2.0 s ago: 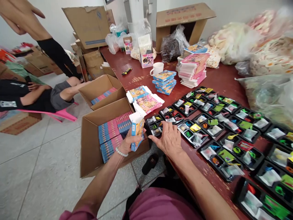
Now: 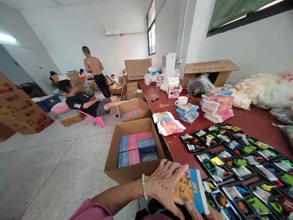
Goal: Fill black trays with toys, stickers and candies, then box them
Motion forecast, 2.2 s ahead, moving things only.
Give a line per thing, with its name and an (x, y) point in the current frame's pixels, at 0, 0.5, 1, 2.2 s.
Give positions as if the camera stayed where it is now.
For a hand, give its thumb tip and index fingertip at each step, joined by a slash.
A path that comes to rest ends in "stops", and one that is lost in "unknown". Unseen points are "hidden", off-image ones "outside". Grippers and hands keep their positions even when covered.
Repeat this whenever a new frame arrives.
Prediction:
blue printed toy box: (190, 189) (187, 189) (178, 176) (177, 174)
black tray with toys and candies: (217, 199) (217, 199) (214, 205) (211, 198)
left hand: outside/(187, 166) (181, 209)/(185, 170) (177, 199)/(178, 161) (179, 197)/(181, 164)

